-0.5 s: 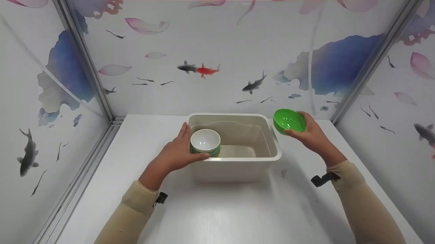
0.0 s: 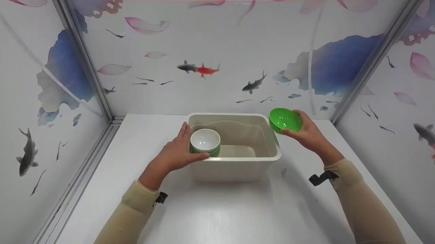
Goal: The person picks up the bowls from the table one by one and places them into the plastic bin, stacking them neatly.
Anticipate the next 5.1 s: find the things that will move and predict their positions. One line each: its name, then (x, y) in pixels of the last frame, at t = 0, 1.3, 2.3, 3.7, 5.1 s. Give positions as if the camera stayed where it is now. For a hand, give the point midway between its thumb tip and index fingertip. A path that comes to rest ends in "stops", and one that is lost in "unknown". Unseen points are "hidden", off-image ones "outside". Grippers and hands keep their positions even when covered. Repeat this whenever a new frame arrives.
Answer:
green plastic bowl: (285, 121) (251, 121) (233, 118) (207, 127) (205, 138)
right hand: (289, 121) (256, 123) (238, 119) (212, 128) (211, 139)

